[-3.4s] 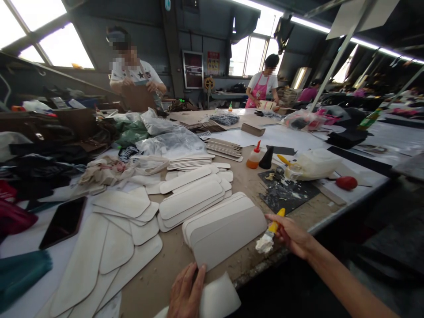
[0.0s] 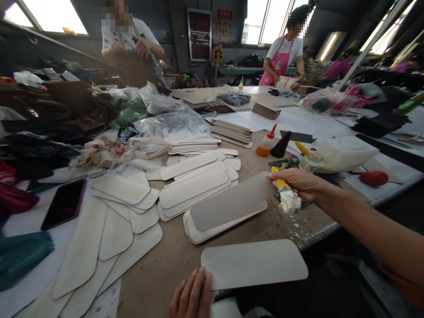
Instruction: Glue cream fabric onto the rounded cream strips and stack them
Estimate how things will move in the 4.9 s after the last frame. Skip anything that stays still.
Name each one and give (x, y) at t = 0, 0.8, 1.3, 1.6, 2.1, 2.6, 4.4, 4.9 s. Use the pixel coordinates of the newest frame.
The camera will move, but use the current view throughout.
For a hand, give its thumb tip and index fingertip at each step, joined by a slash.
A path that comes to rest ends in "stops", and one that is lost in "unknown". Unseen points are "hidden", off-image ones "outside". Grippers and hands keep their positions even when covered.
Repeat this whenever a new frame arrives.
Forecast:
yellow-handled glue brush: (307, 239) (333, 296) (328, 288) (304, 246) (238, 260) (268, 253) (338, 292) (267, 297)
rounded cream strip: (254, 263) (251, 263) (252, 253) (247, 251) stops
rounded cream strip: (235, 215) (230, 207) stops
bunch of cream fabric pieces: (224, 309) outside outside outside outside outside (195, 316) (235, 314)
left hand: (204, 297)/(210, 273) (207, 305)/(208, 276) (205, 304)/(212, 275) (203, 314)/(210, 285) (200, 310)/(207, 284) (199, 311)/(207, 285) outside outside

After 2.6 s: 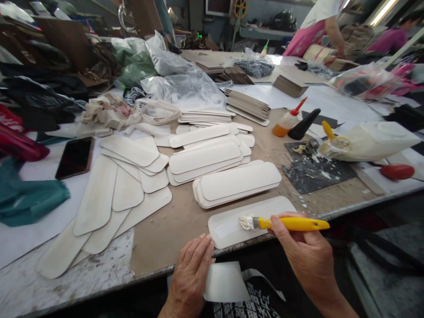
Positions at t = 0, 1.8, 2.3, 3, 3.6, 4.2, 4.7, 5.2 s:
yellow-handled glue brush: (282, 223) (361, 264) (283, 259) (250, 281) (260, 284) (256, 241) (249, 221) (248, 209)
cream fabric piece: hidden hidden hidden (214, 275) (247, 291) (263, 267) (257, 235) (257, 226)
bunch of cream fabric pieces: (224, 282) (210, 265) (248, 268) (191, 258) (168, 271) (196, 241) (203, 228) (230, 286)
left hand: (206, 261)/(215, 243) (244, 278)/(248, 280) (274, 286)/outside (205, 246)/(224, 249) (186, 271)/(203, 261) (210, 246)/(209, 259) (210, 237)/(213, 249) (206, 263)/(210, 247)
right hand: (271, 222)/(273, 221) (348, 257)/(329, 254) (261, 270)/(261, 270) (232, 301)/(235, 295) (249, 289)/(260, 304) (241, 251)/(252, 263) (239, 233)/(248, 244) (239, 220)/(255, 220)

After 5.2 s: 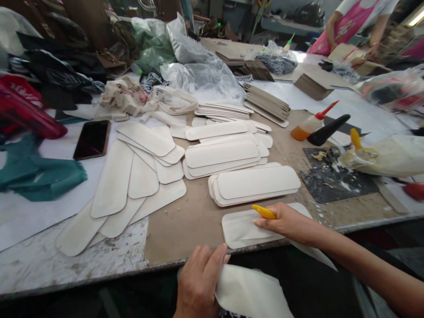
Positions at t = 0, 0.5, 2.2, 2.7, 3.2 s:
yellow-handled glue brush: (266, 213) (265, 212) (305, 210) (324, 209) (329, 217)
cream fabric piece: (277, 232) (276, 232) (261, 227) (259, 227) (264, 225)
bunch of cream fabric pieces: (246, 290) (241, 286) hidden hidden (231, 261)
left hand: (220, 262)/(226, 247) (226, 256)/(232, 240) unknown
right hand: (256, 223)/(273, 225) (256, 221)/(271, 224) (300, 215)/(300, 215) (315, 211)/(319, 213) (311, 217)/(316, 223)

